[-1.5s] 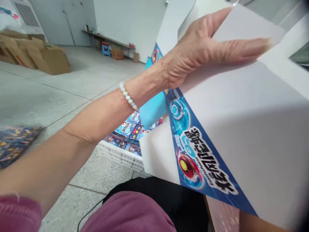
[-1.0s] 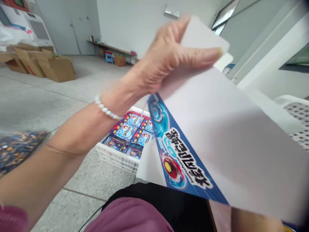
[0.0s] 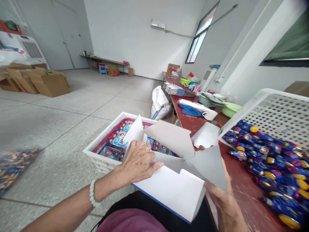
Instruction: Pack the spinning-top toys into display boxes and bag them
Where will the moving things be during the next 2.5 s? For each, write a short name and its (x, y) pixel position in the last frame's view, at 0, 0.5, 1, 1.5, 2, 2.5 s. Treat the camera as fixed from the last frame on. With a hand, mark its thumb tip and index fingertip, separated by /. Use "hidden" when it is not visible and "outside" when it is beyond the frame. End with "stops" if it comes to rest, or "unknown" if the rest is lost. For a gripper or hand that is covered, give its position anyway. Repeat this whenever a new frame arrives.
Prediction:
blue and white cardboard display box: (169, 171) (164, 173) (166, 177) (169, 174) (171, 176) (174, 176)
left hand: (161, 163)/(149, 162) (165, 166)/(154, 167) unknown
right hand: (201, 174)/(212, 149) (190, 170)/(197, 145) (194, 172)/(209, 156) (199, 172)/(193, 164) (179, 164)/(186, 145) (184, 168)/(191, 148)

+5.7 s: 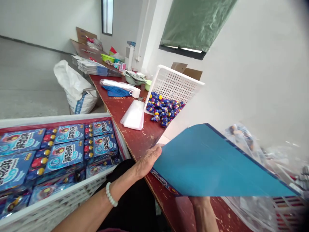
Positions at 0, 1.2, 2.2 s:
blue and white cardboard display box: (198, 158) (177, 156) (172, 161)
left hand: (161, 145)/(169, 145) (159, 146)/(161, 148) (161, 158)/(162, 144)

